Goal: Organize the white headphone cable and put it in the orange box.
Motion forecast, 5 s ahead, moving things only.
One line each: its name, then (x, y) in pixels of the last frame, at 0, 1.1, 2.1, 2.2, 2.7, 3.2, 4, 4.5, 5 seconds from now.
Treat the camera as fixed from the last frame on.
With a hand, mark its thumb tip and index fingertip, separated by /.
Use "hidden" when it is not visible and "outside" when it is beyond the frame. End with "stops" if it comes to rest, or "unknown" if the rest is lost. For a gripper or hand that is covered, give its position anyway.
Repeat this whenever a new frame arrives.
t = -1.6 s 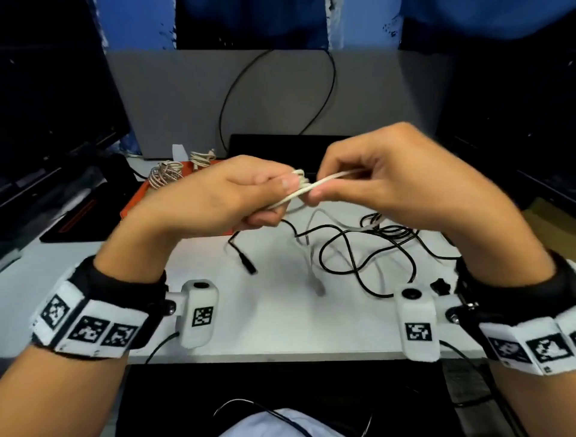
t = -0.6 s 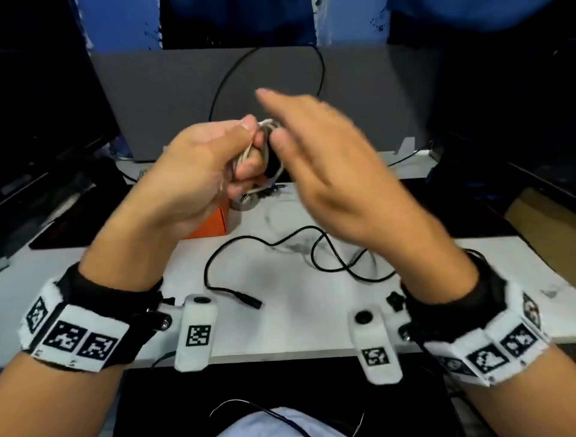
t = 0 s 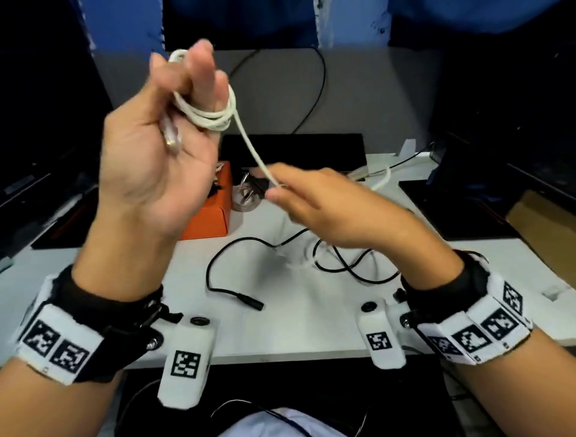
white cable: (216, 117) (198, 96) (279, 146) (280, 146) (224, 107) (282, 151) (290, 152) (289, 164) (285, 159)
left hand: (174, 75)/(209, 68) (166, 86)/(181, 106) (248, 127)/(267, 141) (246, 125)/(266, 131) (203, 75)/(239, 86) (263, 141)/(275, 168) (295, 162)/(283, 181) (268, 139)/(273, 183) (261, 129)/(274, 155)
right hand: (268, 194)/(261, 193) (414, 140)/(414, 154) (298, 133)/(285, 151) (295, 135)/(284, 153) (249, 189)/(227, 188) (305, 132)/(303, 146) (271, 245)/(287, 249) (324, 141)/(319, 156) (306, 123)/(272, 159)

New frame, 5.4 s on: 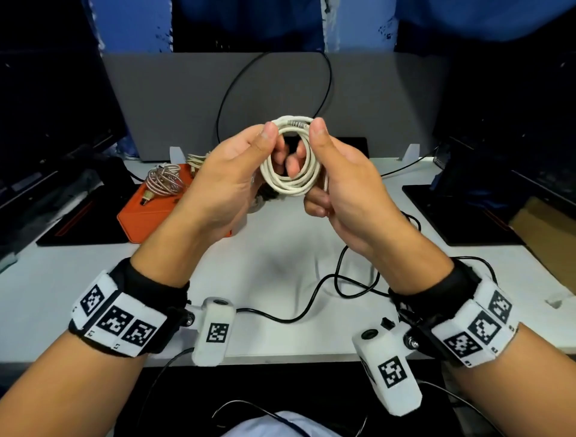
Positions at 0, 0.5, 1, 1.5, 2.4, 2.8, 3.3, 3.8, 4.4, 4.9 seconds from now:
white cable: (291, 158) (293, 178) (294, 172) (286, 192) (286, 152) (277, 154) (280, 169) (278, 164) (285, 176) (296, 173)
left hand: (275, 129)/(286, 157) (263, 167)/(271, 176) (285, 159)/(283, 154) (277, 192)/(298, 180) (263, 115)/(289, 128) (259, 114)/(281, 121) (272, 130)/(281, 136) (275, 172)/(285, 148) (278, 175)/(286, 155) (299, 173)/(297, 164)
right hand: (314, 122)/(297, 160) (302, 149)/(317, 179) (296, 145)/(304, 174) (287, 159)/(299, 190) (304, 145)/(292, 146) (300, 143)/(274, 151) (283, 189)/(279, 198) (304, 174)/(296, 186) (304, 157)/(289, 178) (325, 310)/(297, 301)

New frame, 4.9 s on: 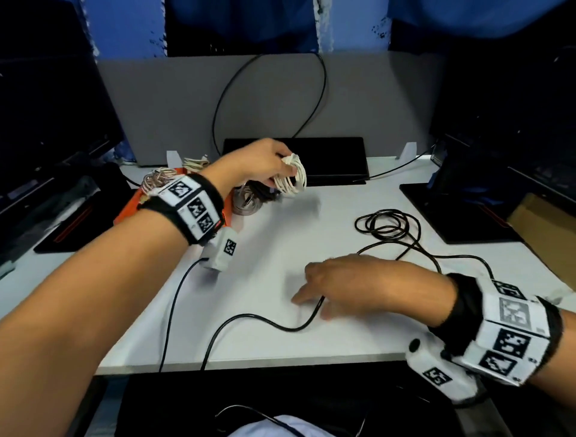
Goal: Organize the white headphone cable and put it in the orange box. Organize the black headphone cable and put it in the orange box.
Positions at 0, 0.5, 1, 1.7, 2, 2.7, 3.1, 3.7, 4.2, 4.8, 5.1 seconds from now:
white cable: (290, 175) (307, 184) (300, 188) stops
long black cable: (383, 241) (385, 239) (375, 226) (403, 174) (372, 214) (275, 129) (358, 253) (309, 207) (305, 208) (299, 197) (291, 191)
left hand: (294, 175)/(292, 166) (310, 181)/(303, 180) (304, 170)/(293, 171) (251, 111)/(257, 127) (274, 120)/(280, 143) (202, 111)/(237, 105) (286, 176)/(287, 211) (280, 171)/(281, 193) (277, 165)/(275, 192) (284, 185)/(291, 201) (278, 170)/(288, 195)
right hand: (322, 311)/(294, 303) (351, 293)/(351, 288) (334, 208)/(346, 208) (416, 135)/(424, 145) (355, 157)/(336, 112) (296, 163)/(298, 160) (281, 206)/(294, 219) (292, 165)/(310, 196) (291, 156)/(298, 184) (288, 205)/(294, 206) (288, 157)/(285, 174)

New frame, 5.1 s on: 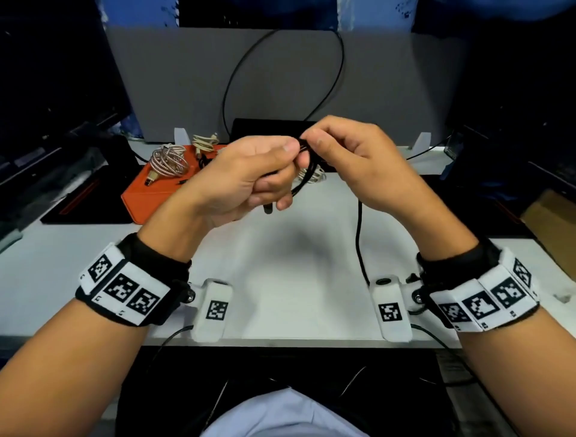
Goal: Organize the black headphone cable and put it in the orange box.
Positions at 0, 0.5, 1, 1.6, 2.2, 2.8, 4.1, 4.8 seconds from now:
long black cable: (308, 171) (296, 161) (274, 171) (319, 173) (232, 156) (302, 149) (204, 86) (290, 151)
left hand: (297, 147)/(306, 174) (272, 103)/(324, 131) (273, 142)/(287, 163) (299, 135)/(309, 166) (225, 89)/(246, 94) (276, 105)/(319, 120) (169, 49)/(184, 70) (285, 108)/(283, 137)
right hand: (308, 135)/(303, 153) (337, 118)/(320, 130) (295, 174)/(294, 184) (322, 115)/(335, 156) (268, 231)/(258, 229) (322, 113)/(295, 111) (384, 111)/(401, 147) (313, 122)/(294, 106)

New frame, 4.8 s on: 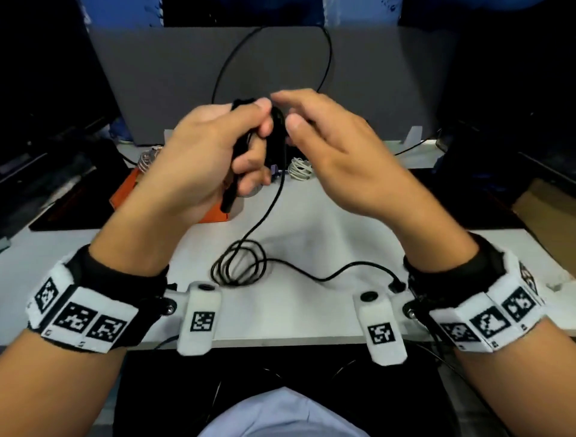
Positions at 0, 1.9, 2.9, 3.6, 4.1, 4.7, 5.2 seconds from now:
long black cable: (273, 149) (170, 79) (308, 176) (258, 129) (294, 164) (240, 103) (263, 195)
left hand: (266, 105)/(264, 135) (124, 30)/(137, 58) (299, 122)/(292, 153) (281, 138)/(285, 135) (288, 136)/(296, 183) (263, 104)/(280, 121) (282, 204)/(261, 239)
right hand: (295, 119)/(276, 103) (400, 85)/(416, 108) (317, 87)/(313, 143) (271, 202)/(275, 213) (317, 97)/(335, 127) (262, 215)/(264, 223) (343, 175)/(340, 193)

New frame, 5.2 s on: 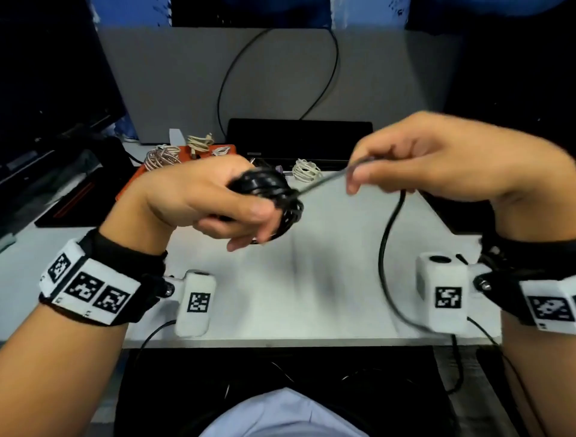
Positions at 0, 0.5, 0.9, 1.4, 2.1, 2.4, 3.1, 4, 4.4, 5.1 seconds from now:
long black cable: (273, 196) (283, 127) (249, 136) (308, 170) (206, 111) (266, 129) (280, 126) (316, 168) (282, 112) (266, 187)
left hand: (293, 206)/(270, 240) (252, 80)/(289, 86) (270, 142)/(268, 168) (303, 132)/(299, 167) (196, 52)/(234, 55) (288, 126)/(279, 171) (266, 71)/(319, 87) (327, 183)/(326, 209) (262, 67)/(280, 104) (292, 135)/(288, 220)
right hand: (353, 178)/(349, 195) (276, 174)/(284, 192) (282, 179)/(282, 200) (322, 97)/(280, 134) (256, 205)/(257, 219) (297, 157)/(305, 169) (310, 106)/(289, 139) (317, 92)/(306, 135) (303, 120)/(306, 157) (288, 152)/(294, 158)

